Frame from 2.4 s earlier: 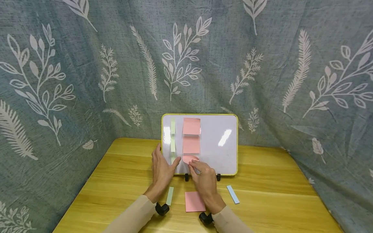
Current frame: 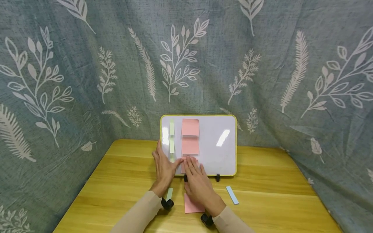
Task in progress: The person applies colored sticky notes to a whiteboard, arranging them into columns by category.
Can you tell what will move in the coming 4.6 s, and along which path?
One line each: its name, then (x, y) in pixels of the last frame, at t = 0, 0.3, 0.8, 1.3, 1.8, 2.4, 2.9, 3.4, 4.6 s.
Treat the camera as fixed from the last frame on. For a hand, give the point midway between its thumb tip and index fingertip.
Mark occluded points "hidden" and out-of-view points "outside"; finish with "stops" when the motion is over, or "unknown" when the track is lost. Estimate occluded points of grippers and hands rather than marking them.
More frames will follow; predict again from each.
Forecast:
left hand: (176, 148) (176, 148) (176, 148) (177, 147) (175, 147) (173, 147) (177, 151) (195, 162) (214, 183)
right hand: (189, 169) (191, 170) (196, 170) (192, 170) (197, 170) (207, 171) (219, 175) (229, 183) (229, 193)

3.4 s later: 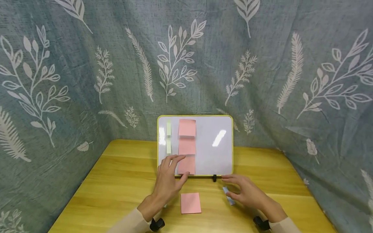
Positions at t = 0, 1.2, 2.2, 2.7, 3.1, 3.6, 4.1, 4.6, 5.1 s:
left hand: (191, 162) (210, 183) (221, 191) (223, 192) (225, 192) (227, 190) stops
right hand: (226, 183) (225, 194) (227, 198) (229, 195) (229, 195) (229, 194) (228, 192) (228, 188) (228, 185)

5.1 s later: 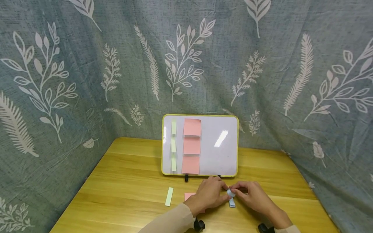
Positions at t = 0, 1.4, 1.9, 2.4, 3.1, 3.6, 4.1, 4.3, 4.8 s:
blue sticky note strip: (231, 193) (235, 187) (237, 183) (241, 165) (230, 146) (220, 131) (213, 125) stops
left hand: (232, 191) (233, 191) (233, 191) (234, 191) (220, 145) (208, 119) stops
right hand: (232, 186) (239, 179) (241, 174) (246, 161) (236, 146) (228, 135) (219, 129) (217, 128) (216, 128)

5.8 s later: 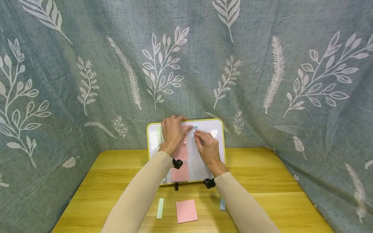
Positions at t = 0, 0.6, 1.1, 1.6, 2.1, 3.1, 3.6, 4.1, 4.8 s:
left hand: (194, 123) (196, 123) (197, 123) (196, 122) (195, 121) (191, 134) (192, 153) (192, 168) (193, 184)
right hand: (199, 134) (199, 133) (199, 134) (199, 135) (199, 137) (206, 149) (210, 160) (214, 170) (219, 183)

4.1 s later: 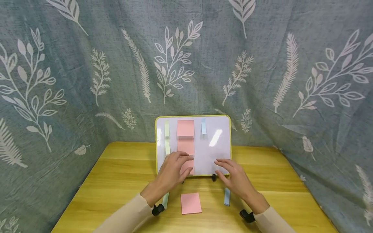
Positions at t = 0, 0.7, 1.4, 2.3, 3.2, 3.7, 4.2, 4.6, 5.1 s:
blue sticky note strip: hidden hidden hidden (227, 196) (227, 196) (227, 194) (227, 193) (228, 190) (230, 186)
left hand: (197, 161) (198, 177) (202, 187) (213, 192) (223, 191) (229, 192) stops
right hand: (219, 165) (223, 178) (224, 194) (226, 195) (229, 190) (230, 189) (230, 188) (232, 184) (234, 178)

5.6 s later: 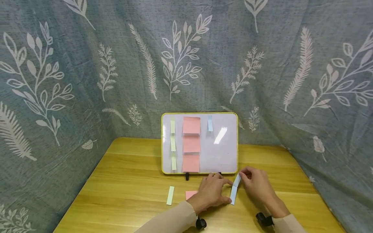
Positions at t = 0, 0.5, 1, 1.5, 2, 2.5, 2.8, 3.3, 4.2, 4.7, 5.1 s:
blue sticky note strip: (237, 180) (238, 162) (229, 151) (225, 147) (220, 143) (213, 141) stops
left hand: (235, 190) (235, 190) (234, 191) (234, 191) (224, 175) (209, 149) (204, 139) (203, 131) (209, 126) (214, 125) (214, 124)
right hand: (241, 171) (242, 160) (235, 152) (231, 149) (227, 147) (219, 144) (217, 143) stops

